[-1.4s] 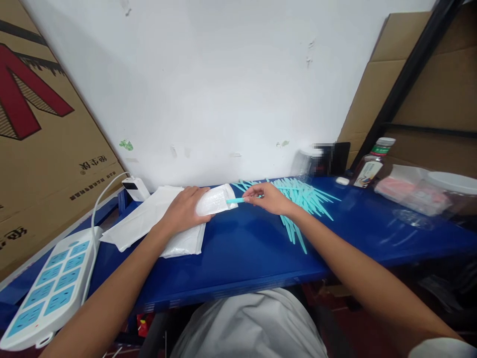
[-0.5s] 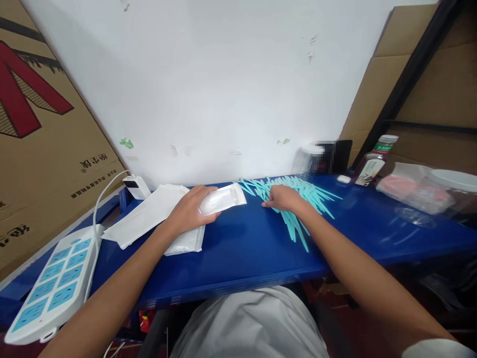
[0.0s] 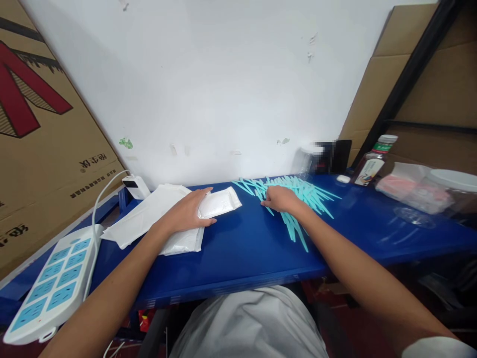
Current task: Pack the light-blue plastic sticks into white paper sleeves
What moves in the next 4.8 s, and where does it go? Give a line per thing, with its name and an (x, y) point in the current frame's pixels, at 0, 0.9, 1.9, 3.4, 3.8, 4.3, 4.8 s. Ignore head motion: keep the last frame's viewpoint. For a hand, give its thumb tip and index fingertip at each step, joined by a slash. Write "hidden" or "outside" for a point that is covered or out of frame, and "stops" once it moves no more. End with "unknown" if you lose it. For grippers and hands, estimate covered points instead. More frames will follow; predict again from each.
white paper sleeve: (216, 204) (218, 201) (210, 223) (212, 192) (218, 198) (212, 188) (218, 202)
bunch of light-blue plastic sticks: hidden hidden (277, 212) (251, 180) (239, 193) (236, 184) hidden
left hand: (215, 221)/(213, 189) (216, 218)/(214, 187) (211, 243)/(198, 192) (216, 204)/(210, 186) (220, 209)/(217, 190) (213, 198)/(204, 179) (217, 209)/(211, 185)
right hand: (262, 202)/(271, 206) (267, 193)/(276, 197) (281, 200)/(292, 201) (261, 172)/(264, 178) (247, 193)/(241, 190) (253, 177)/(248, 174) (253, 198)/(261, 202)

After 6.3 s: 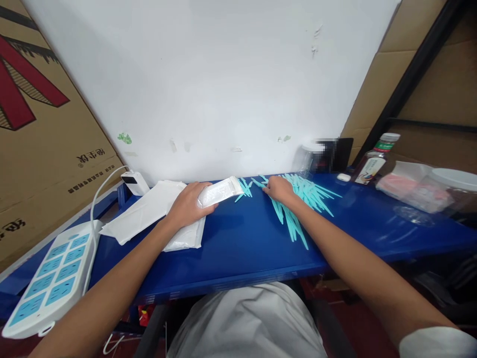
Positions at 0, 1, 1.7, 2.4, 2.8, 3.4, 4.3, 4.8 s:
white paper sleeve: (217, 193) (217, 199) (215, 192) (214, 191) (214, 191) (214, 194) (216, 200) (177, 171)
bunch of light-blue plastic sticks: (261, 185) (246, 194) hidden hidden hidden hidden hidden hidden
bunch of light-blue plastic sticks: hidden hidden (243, 185) (246, 189) (248, 192) (256, 186) (244, 195) hidden
left hand: (217, 205)/(213, 186) (220, 208)/(220, 188) (215, 200)/(212, 187) (214, 200)/(212, 188) (215, 200)/(212, 188) (216, 204)/(212, 188) (219, 208)/(220, 191) (182, 172)/(175, 168)
right hand: (265, 188)/(270, 191) (236, 191)/(233, 192) (240, 195)/(242, 193) (251, 196)/(257, 202) (257, 203)/(268, 205) (269, 193)/(278, 197) (233, 198)/(231, 199) (243, 194)/(239, 187)

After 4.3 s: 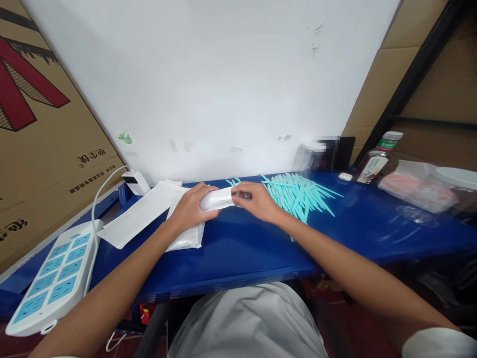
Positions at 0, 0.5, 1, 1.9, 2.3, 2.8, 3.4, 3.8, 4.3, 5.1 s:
white paper sleeve: (216, 200) (177, 171) (215, 194) (215, 194) (215, 195) (217, 204) (165, 173) (216, 197) (218, 201) (219, 201)
bunch of light-blue plastic sticks: hidden (236, 187) (243, 190) (251, 196) (252, 191) (242, 199) (161, 136) hidden hidden hidden
bunch of light-blue plastic sticks: hidden hidden hidden hidden hidden hidden (246, 189) (245, 191) (249, 192) (270, 184)
left hand: (219, 208)/(220, 191) (182, 172)/(176, 168) (217, 203)/(214, 187) (217, 203)/(213, 188) (217, 205)/(214, 188) (219, 213)/(222, 194) (174, 166)/(163, 163) (218, 206)/(214, 184) (220, 213)/(218, 191) (220, 215)/(218, 192)
right hand: (233, 197)/(231, 199) (243, 193)/(240, 186) (251, 195)/(248, 196) (257, 204)/(269, 205) (265, 197)/(271, 200) (231, 202)/(231, 207) (253, 178)/(252, 179) (250, 196)/(255, 199) (258, 196)/(261, 200) (281, 187)/(282, 181)

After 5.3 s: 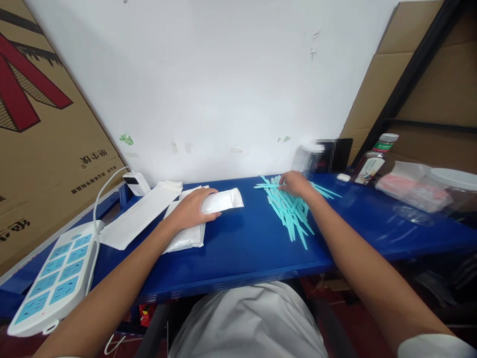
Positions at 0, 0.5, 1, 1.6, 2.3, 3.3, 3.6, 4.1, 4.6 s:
white paper sleeve: (219, 201) (218, 199) (219, 204) (194, 178) (217, 201) (217, 202) (217, 202) (217, 204) (197, 183)
bunch of light-blue plastic sticks: (268, 186) (254, 185) (237, 197) hidden hidden hidden hidden hidden hidden
bunch of light-blue plastic sticks: hidden hidden hidden hidden (270, 193) (264, 195) (263, 189) (232, 199) (211, 177)
left hand: (221, 215)/(219, 192) (221, 212)/(217, 189) (222, 215)/(224, 195) (202, 184)/(194, 177) (220, 215)/(218, 191) (220, 216)/(218, 192) (220, 216)/(218, 192) (222, 216)/(222, 192) (206, 186)/(199, 176)
right hand: (280, 188)/(281, 185) (266, 192)/(269, 195) (230, 202)/(228, 201) (271, 181)/(276, 185) (274, 196)/(282, 198) (267, 203)/(279, 202) (263, 192)/(274, 195) (235, 204)/(238, 205) (250, 174)/(247, 177)

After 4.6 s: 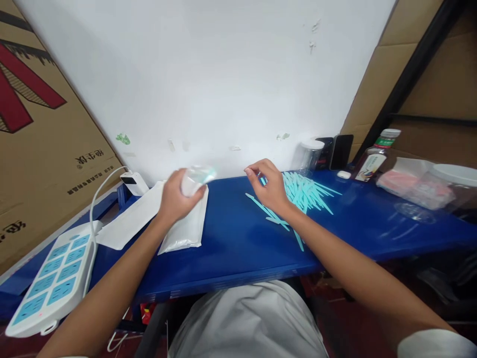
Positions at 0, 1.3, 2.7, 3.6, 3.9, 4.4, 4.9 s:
white paper sleeve: (193, 182) (237, 201) (217, 219) stops
white paper sleeve: (139, 214) (139, 214) hidden (217, 197) (215, 199) (211, 193) (219, 205)
bunch of light-blue plastic sticks: hidden hidden (255, 200) (258, 204) (258, 198) (252, 182) (248, 199)
left hand: (203, 186)/(195, 176) (218, 182)/(214, 178) unknown
right hand: (247, 172)/(244, 175) (243, 181)/(247, 190) (258, 203)/(273, 203) (267, 214)/(278, 212) (266, 207)/(278, 207) (260, 188)/(270, 193) (241, 201)/(242, 206)

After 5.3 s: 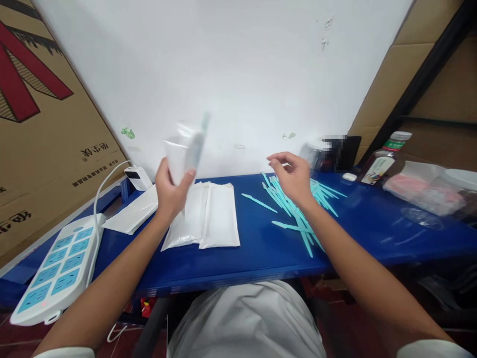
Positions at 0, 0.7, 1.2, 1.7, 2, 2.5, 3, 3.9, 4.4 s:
white paper sleeve: (184, 159) (214, 172) (220, 197) (218, 195) (219, 197) (221, 185) (195, 160) (220, 197) (223, 199)
bunch of light-blue plastic sticks: (259, 202) (263, 192) (263, 190) (258, 187) (253, 199) (244, 184) hidden hidden hidden
bunch of light-blue plastic sticks: hidden hidden hidden hidden hidden hidden (272, 187) (263, 184) (257, 192)
left hand: (195, 172)/(186, 161) (203, 193)/(204, 171) (206, 209)/(214, 188) (206, 208)/(213, 186) (207, 209)/(215, 187) (212, 198)/(213, 181) (203, 182)/(191, 162) (209, 212)/(215, 191) (211, 212)/(219, 191)
right hand: (272, 163)/(265, 163) (265, 197)/(272, 199) (267, 197)/(272, 196) (262, 197)/(272, 199) (260, 207)/(268, 207) (255, 174)/(253, 177) (272, 198)/(283, 199) (270, 191)/(274, 194) (255, 196)/(250, 198)

